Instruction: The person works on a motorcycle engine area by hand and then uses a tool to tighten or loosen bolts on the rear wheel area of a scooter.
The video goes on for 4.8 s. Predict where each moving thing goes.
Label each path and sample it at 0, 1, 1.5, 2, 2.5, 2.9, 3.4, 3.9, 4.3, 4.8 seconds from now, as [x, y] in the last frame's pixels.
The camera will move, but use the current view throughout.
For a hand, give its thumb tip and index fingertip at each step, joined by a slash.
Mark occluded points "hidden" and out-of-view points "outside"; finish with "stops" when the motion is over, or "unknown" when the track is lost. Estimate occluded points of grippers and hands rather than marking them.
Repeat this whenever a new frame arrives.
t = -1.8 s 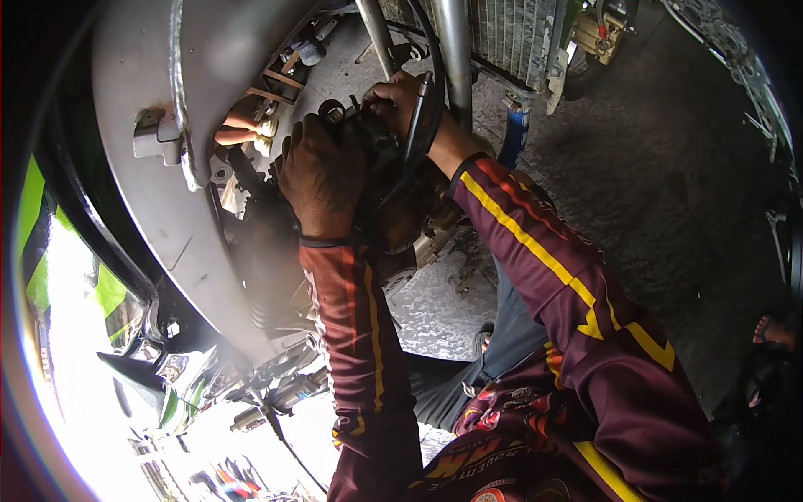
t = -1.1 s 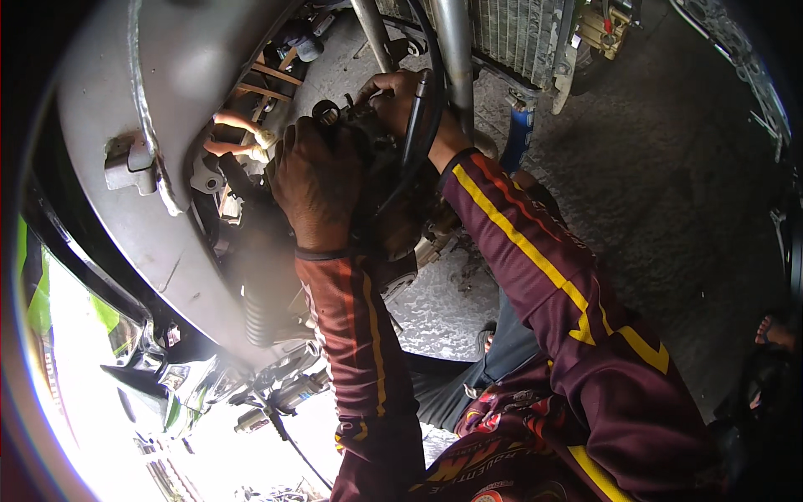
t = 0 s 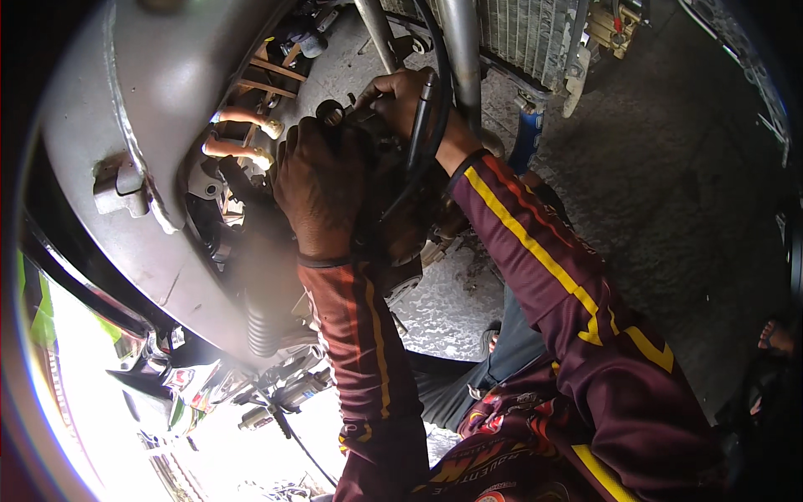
right hand: [374, 109]/[365, 107] [376, 114]/[371, 110] [376, 112]/[370, 108] [374, 112]/[372, 105] [375, 111]/[372, 110] [380, 114]/[370, 113] [373, 118]/[369, 114] [377, 118]/[374, 113] [386, 99]/[380, 91] [385, 106]/[379, 101]

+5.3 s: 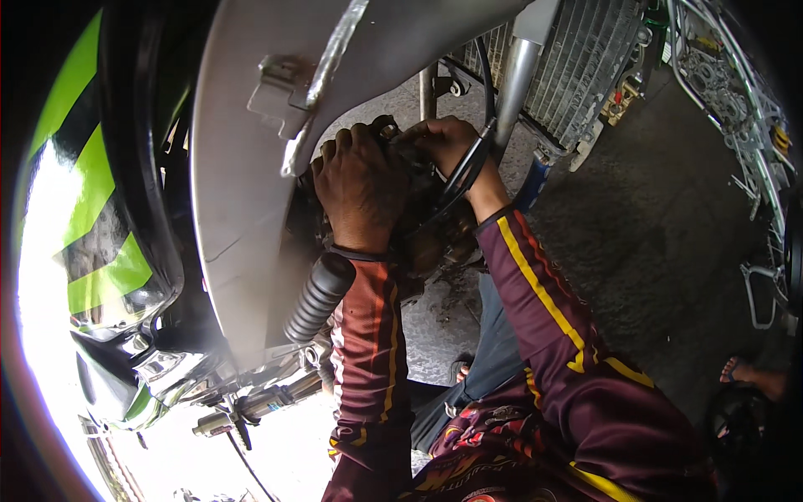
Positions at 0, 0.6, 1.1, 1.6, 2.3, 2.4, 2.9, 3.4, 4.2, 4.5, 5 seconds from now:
left hand: [386, 147]/[370, 139] [394, 142]/[375, 138] [396, 142]/[380, 132] [374, 126]/[369, 120] [373, 127]/[376, 124] [376, 129]/[379, 124] [379, 127]/[385, 120] [407, 129]/[420, 115] [378, 140]/[392, 122] [379, 139]/[393, 121] [330, 139]/[345, 113]
right hand: [418, 140]/[407, 135] [440, 127]/[434, 129] [456, 179]/[456, 159] [475, 189]/[474, 176] [474, 191]/[480, 192] [474, 192]/[483, 190] [472, 189]/[478, 191] [491, 186]/[497, 190] [470, 194]/[478, 193] stops

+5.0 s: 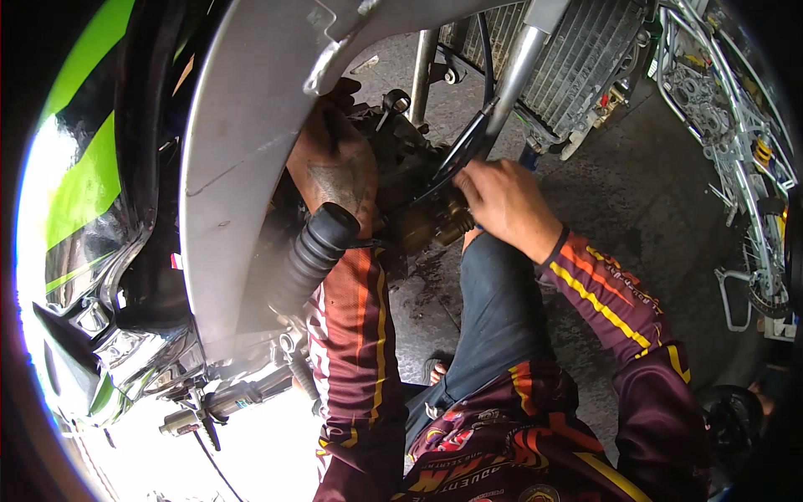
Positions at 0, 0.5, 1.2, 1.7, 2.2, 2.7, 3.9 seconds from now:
left hand: [327, 108]/[346, 83] [315, 109]/[333, 90] [318, 112]/[333, 95] [331, 110]/[349, 92] [320, 116]/[339, 96] [315, 115]/[335, 96] [323, 109]/[342, 95]
right hand: [458, 176]/[467, 177] [460, 178]/[469, 179] [455, 171]/[463, 169] [474, 182]/[481, 179] [466, 179]/[469, 179] [455, 174]/[460, 169] [461, 173]/[466, 169]

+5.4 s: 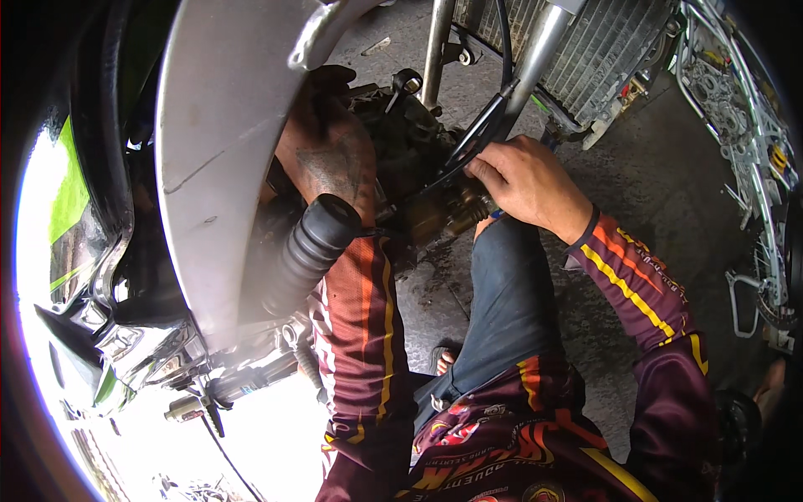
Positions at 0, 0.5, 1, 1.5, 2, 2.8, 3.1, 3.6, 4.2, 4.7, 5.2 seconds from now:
small silver wrench: hidden hidden hidden hidden hidden hidden [486, 155] [503, 158] [482, 169] stops
left hand: [316, 88]/[338, 75] [318, 89]/[337, 78] [319, 93]/[340, 79] [322, 89]/[343, 78] [311, 100]/[334, 79] [362, 180]/[366, 148] [364, 213]/[352, 175] [369, 221]/[366, 180] [373, 214]/[372, 186] [373, 213]/[378, 186] [367, 222]/[377, 190]
right hand: [476, 162]/[476, 160] [477, 165]/[483, 162] [479, 164]/[489, 169] [481, 161]/[491, 165] [462, 162]/[465, 159] [468, 159]/[470, 154] [492, 153]/[487, 158] [511, 181]/[502, 178] [483, 159]/[483, 156] [486, 167]/[482, 166] [485, 166]/[479, 159]

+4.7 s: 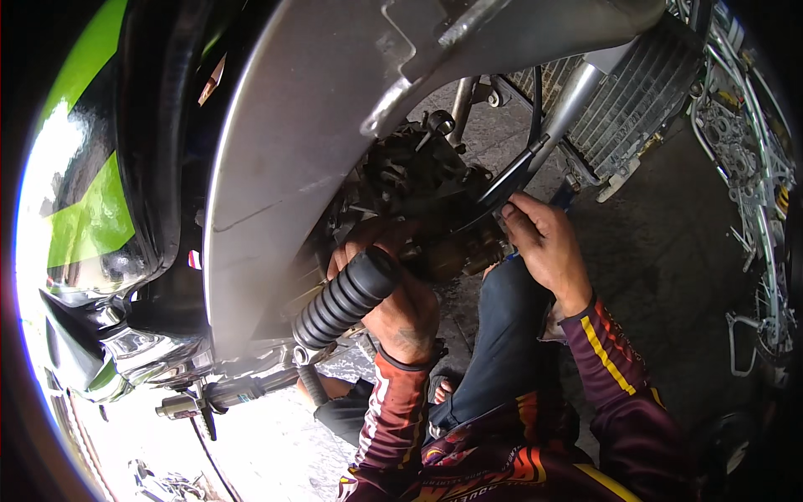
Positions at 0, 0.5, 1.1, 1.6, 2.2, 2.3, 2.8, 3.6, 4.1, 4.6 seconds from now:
right hand: [504, 211]/[500, 209] [502, 209]/[497, 202] [501, 208]/[499, 205] [495, 223]/[493, 211] [509, 199]/[506, 186] [511, 198]/[507, 185] [507, 202]/[502, 190] [503, 203]/[498, 194] [502, 205]/[500, 194] [520, 197]/[516, 185]

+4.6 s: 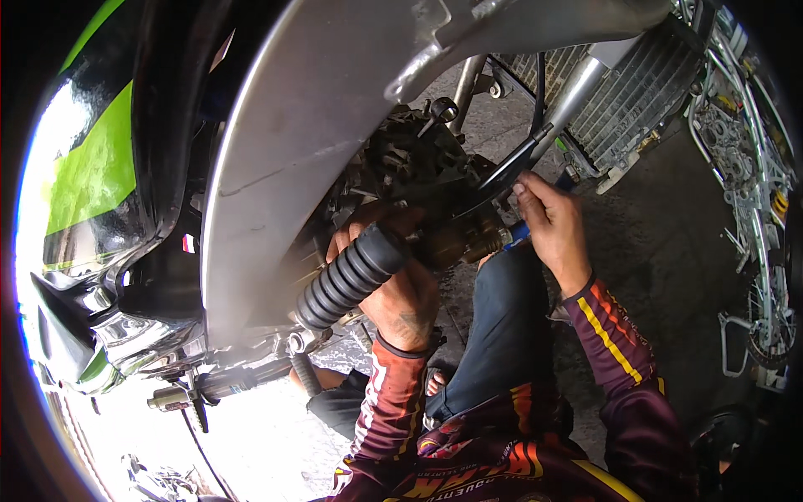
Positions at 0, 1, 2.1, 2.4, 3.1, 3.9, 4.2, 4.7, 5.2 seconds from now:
left hand: [394, 244]/[409, 215] [391, 245]/[408, 215] [391, 243]/[406, 218] [391, 244]/[407, 216] [409, 241]/[405, 219] [395, 246]/[407, 214] [397, 244]/[409, 211] [410, 235]/[415, 218] [409, 241]/[415, 216]
right hand: [519, 188]/[516, 176] [504, 179]/[495, 162] [505, 185]/[495, 169] [504, 181]/[494, 175] [505, 184]/[497, 175] [504, 181]/[495, 174] [507, 184]/[496, 175] [506, 183]/[497, 170] [499, 186]/[492, 180]

